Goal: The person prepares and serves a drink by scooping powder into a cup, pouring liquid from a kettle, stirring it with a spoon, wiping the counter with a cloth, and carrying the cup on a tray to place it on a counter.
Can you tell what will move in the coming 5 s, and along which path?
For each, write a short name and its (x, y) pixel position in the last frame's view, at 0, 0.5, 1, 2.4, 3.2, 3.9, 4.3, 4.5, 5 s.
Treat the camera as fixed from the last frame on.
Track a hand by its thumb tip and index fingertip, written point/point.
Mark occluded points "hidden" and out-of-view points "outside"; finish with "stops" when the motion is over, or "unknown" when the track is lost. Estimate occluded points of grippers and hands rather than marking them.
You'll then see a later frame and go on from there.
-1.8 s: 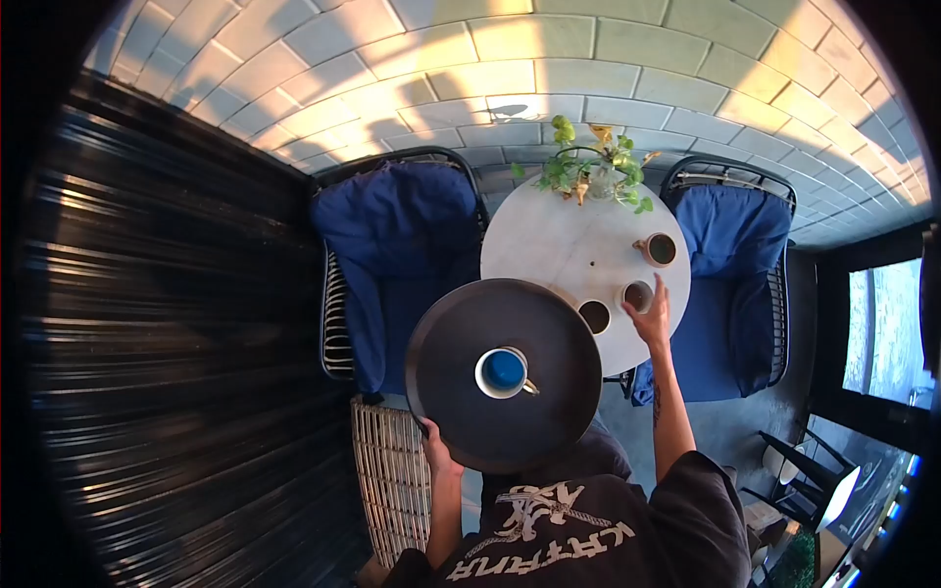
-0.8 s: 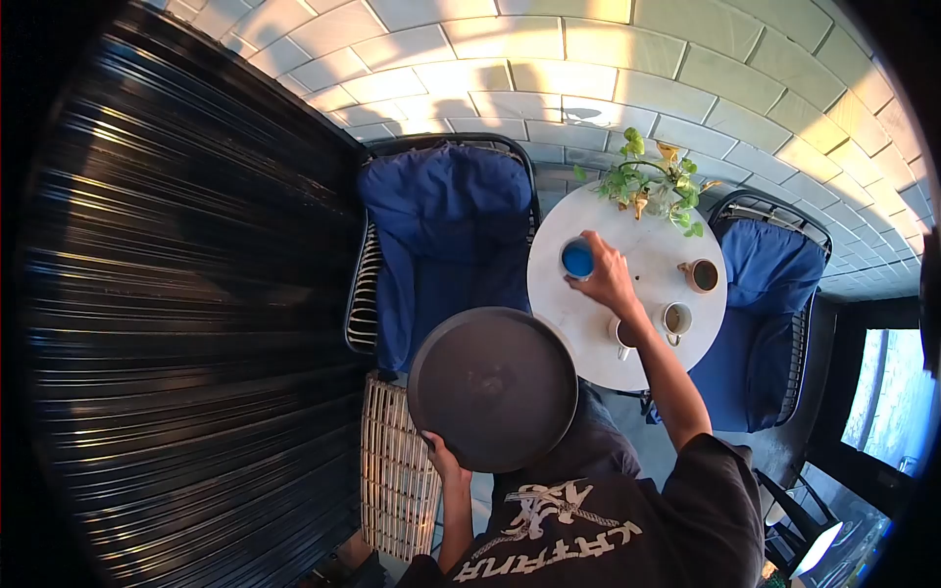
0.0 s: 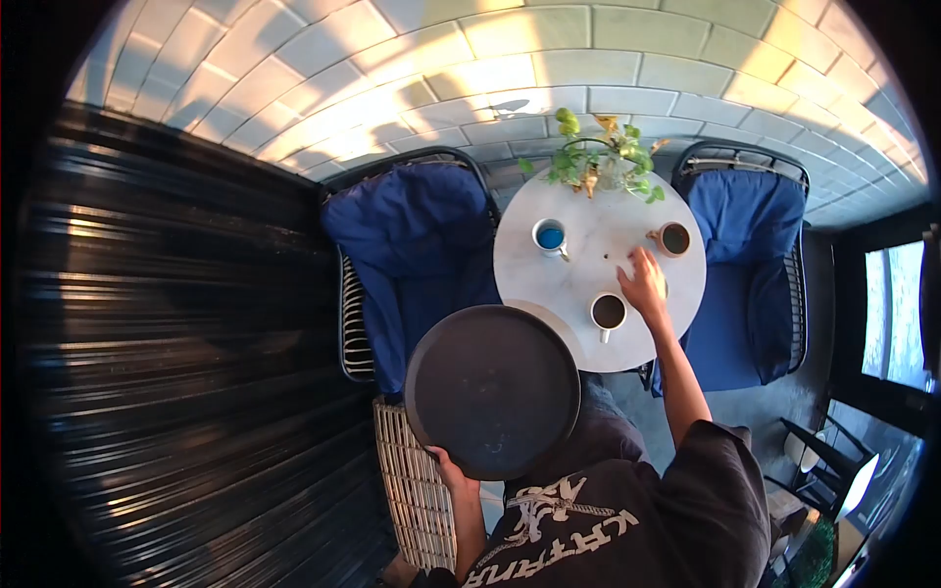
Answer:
round dark serving tray: (493, 392) (534, 388) (558, 406) (765, 558) (815, 483) (780, 500) (775, 500) stops
white mug with gold handle: (649, 292) (656, 292) (722, 395) outside (826, 530) (817, 476) (819, 481) (820, 484) (823, 490)
left hand: (430, 444)/(446, 436) (460, 434)/(476, 425) (479, 439)/(495, 427) (789, 528)/(779, 525) (827, 467)/(815, 463) (787, 487)/(773, 487) (781, 487)/(766, 488) (779, 484)/(764, 485) (784, 476)/(769, 477)
right hand: (616, 272)/(630, 255) (640, 317)/(644, 316) (698, 397)/(702, 408) (766, 586)/(762, 587) (812, 534)/(806, 537) (819, 473)/(813, 477) (817, 466)/(815, 470) (818, 468)/(817, 472) (816, 492)/(810, 493)

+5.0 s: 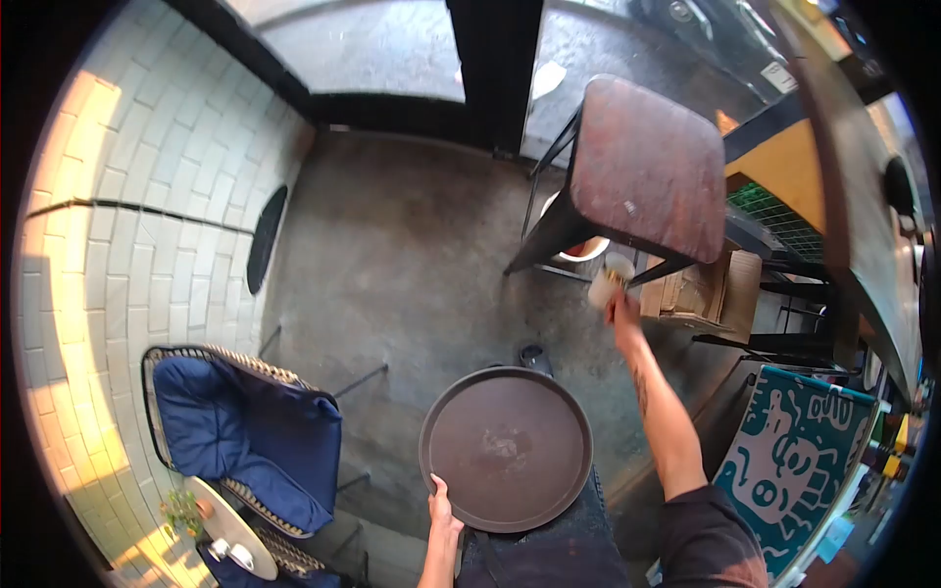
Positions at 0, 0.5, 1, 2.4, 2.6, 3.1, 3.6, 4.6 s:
round dark serving tray: (506, 448) (622, 552) outside outside outside outside outside outside
white mug with gold handle: (610, 282) (674, 492) outside outside outside outside outside outside
left hand: (433, 474)/(448, 470) (482, 462)/(491, 454) (652, 559)/(644, 552) outside outside outside outside outside
right hand: (618, 285)/(611, 304) (659, 515)/(641, 526) outside outside outside outside outside outside

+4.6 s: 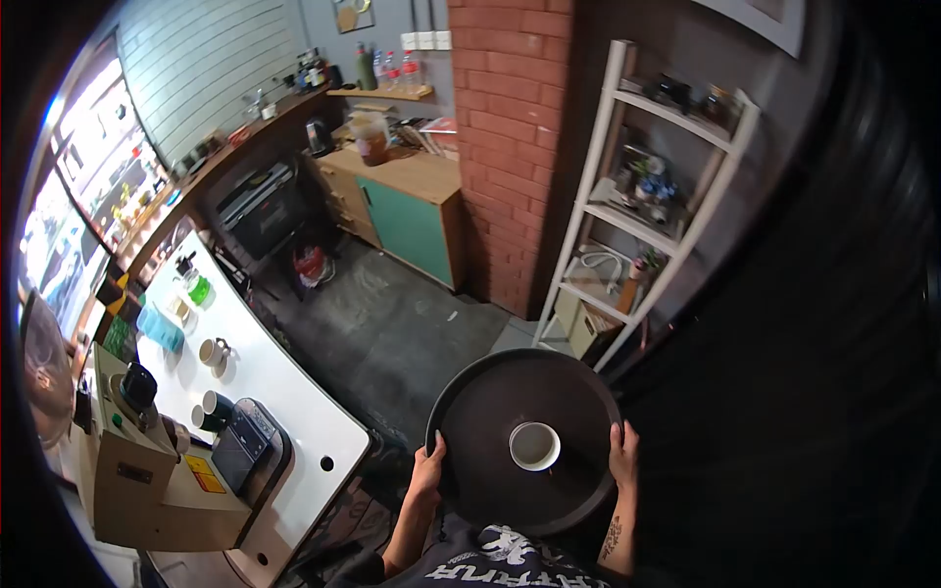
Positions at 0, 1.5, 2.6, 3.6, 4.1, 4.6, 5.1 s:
round dark serving tray: (525, 441) (368, 132) (395, 139) (383, 144) hidden hidden hidden
white mug with gold handle: (534, 445) (385, 169) (413, 166) (343, 171) (260, 239) (228, 312) (230, 358)
left hand: (439, 432)/(455, 439) (342, 181)/(352, 189) (379, 181)/(384, 195) (331, 194)/(329, 200) (254, 247)/(250, 250) (229, 294)/(212, 314) (223, 333)/(214, 365)
right hand: (615, 424)/(621, 421) (426, 158)/(433, 162) (434, 162)/(433, 158) (348, 170)/(356, 165) (267, 234)/(274, 227) (235, 299)/(237, 297) (228, 340)/(229, 343)

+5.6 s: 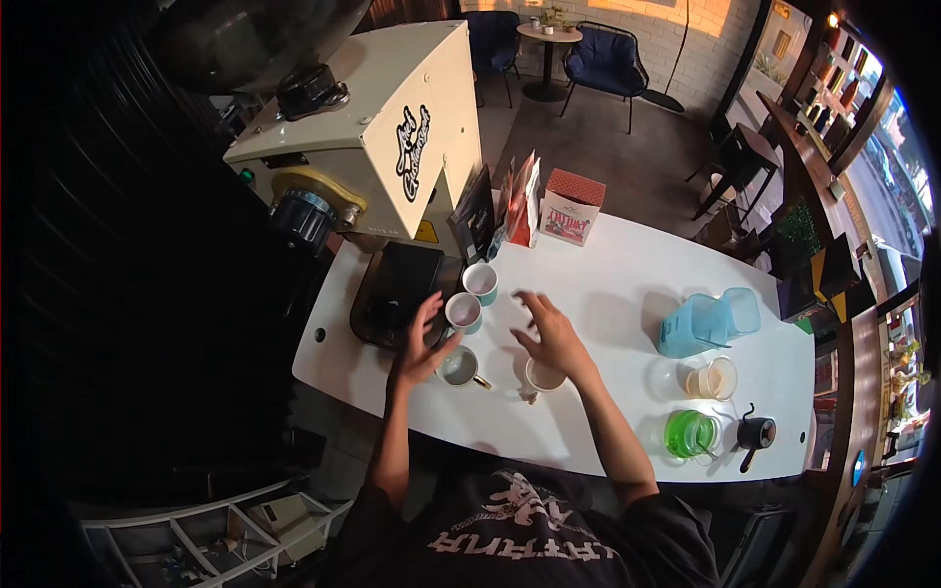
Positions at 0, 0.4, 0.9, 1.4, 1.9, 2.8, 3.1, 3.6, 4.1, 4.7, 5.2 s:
white mug with gold handle: (459, 366) (459, 366) (459, 366) (459, 366) (459, 366) (468, 354) (479, 301) (480, 280) stops
teal cup with white inside: (463, 313) (466, 310) (512, 287) (570, 266) stops
teal cup with white inside: (481, 282) (477, 281) (573, 284) (605, 283) stops
beige ceramic mug: (544, 373) (544, 373) (544, 373) (544, 373) (544, 373) (544, 371) (542, 370) (544, 368) (547, 368) (597, 396) (618, 398)
left hand: (464, 341)/(438, 294) (483, 331)/(464, 288) (515, 309)/(522, 272) (572, 284)/(581, 254) (577, 290)/(587, 240) (488, 374)/(488, 319) (497, 320)/(497, 276) (497, 298)/(502, 257) (539, 412)/(533, 343) (597, 422)/(610, 371) (617, 424)/(629, 378)
right hand: (514, 335)/(516, 294) (491, 301)/(470, 264) (578, 300)/(577, 268) (600, 300)/(615, 266) (592, 295)/(609, 258) (528, 400)/(565, 343) (526, 400)/(562, 343) (526, 397)/(565, 346) (560, 413)/(605, 370) (649, 484)/(665, 476) (701, 488)/(704, 484)

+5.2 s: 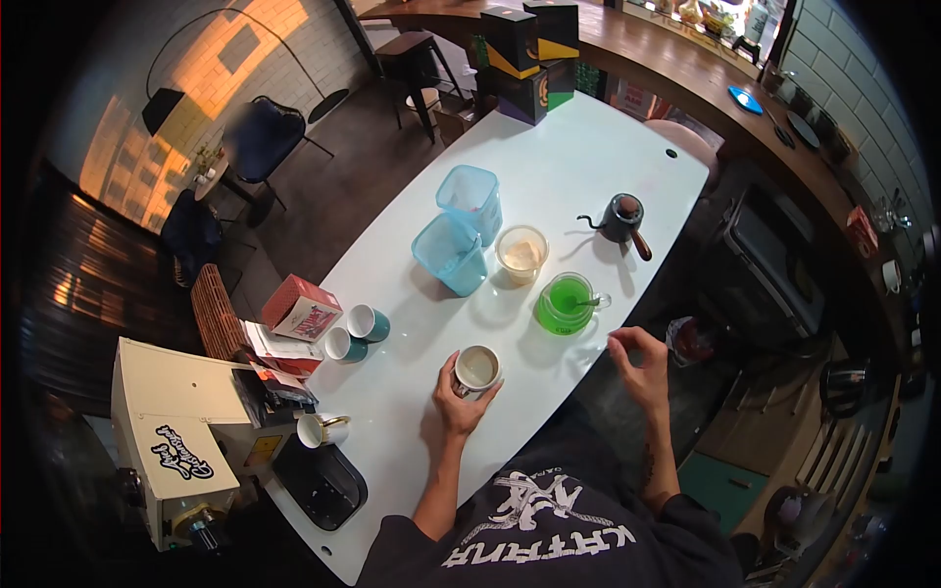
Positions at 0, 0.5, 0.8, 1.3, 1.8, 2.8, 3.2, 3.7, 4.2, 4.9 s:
beige ceramic mug: (475, 369) (480, 363) (479, 361) (479, 361) (479, 361) (479, 361) (479, 361) (479, 361) (481, 360) (484, 350)
metal spoon: (462, 256) (462, 256) (465, 254) (462, 247) (460, 247) (469, 246) (471, 247) (479, 247) (483, 248) (524, 303)
left hand: (497, 385)/(457, 353) (501, 376)/(461, 345) (478, 362)/(443, 336) (463, 288)/(405, 250) (468, 273)/(421, 244) (467, 273)/(419, 244) (467, 274)/(412, 242) (476, 358)/(436, 317) (505, 373)/(463, 332) (508, 358)/(469, 330)
right hand: (610, 344)/(611, 336) (468, 249)/(478, 236) (468, 241)/(472, 239) (468, 231)/(470, 228) (465, 234)/(466, 232) (498, 224)/(490, 228) (508, 226)/(497, 230) (517, 232)/(503, 233) (525, 235)/(511, 235) (575, 275)/(560, 278)

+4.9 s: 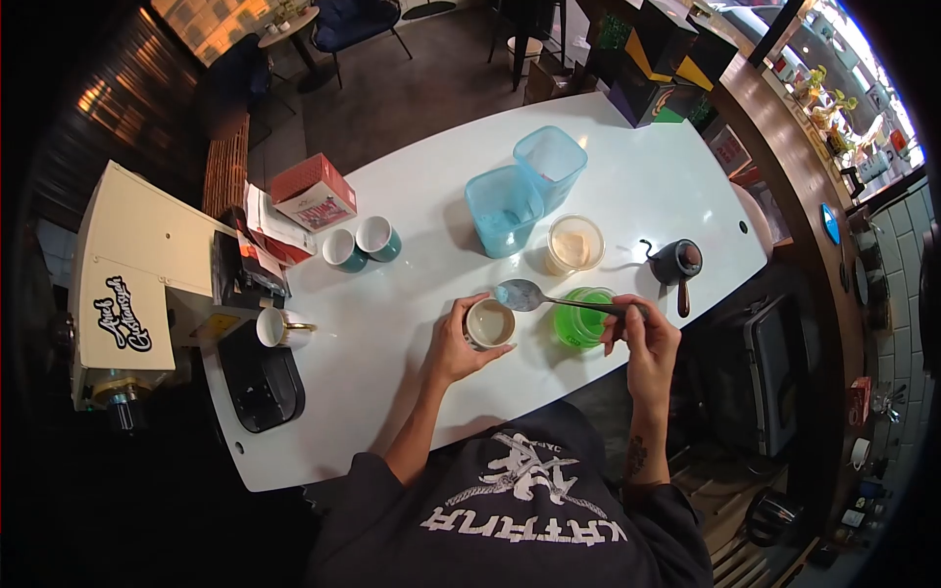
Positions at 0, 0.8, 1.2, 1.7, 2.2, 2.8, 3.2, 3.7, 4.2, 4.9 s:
beige ceramic mug: (488, 323) (492, 320) (493, 320) (492, 319) (494, 318) (507, 318) (510, 316) stops
metal spoon: (559, 301) (547, 306) (563, 234) (518, 219) stops
black gooseneck kettle: (676, 262) (676, 262) (676, 262) (676, 262) (676, 262) (676, 262) (665, 264) (651, 263) (637, 262) (633, 252)
left hand: (511, 345)/(485, 298) (513, 344)/(490, 293) (515, 342)/(490, 294) (512, 344)/(490, 296) (513, 345)/(493, 297) (531, 344)/(504, 296) (534, 340)/(508, 294) (532, 341)/(509, 293) (531, 355)/(501, 288) (471, 312)/(502, 277)
right hand: (632, 307)/(613, 300) (600, 310)/(588, 303) (648, 267)/(631, 256) (550, 233)/(544, 215) (693, 276)/(708, 252) (675, 294)/(700, 251) (672, 300)/(695, 252) (666, 306)/(683, 250) (659, 313)/(671, 249) (657, 308)/(665, 238)

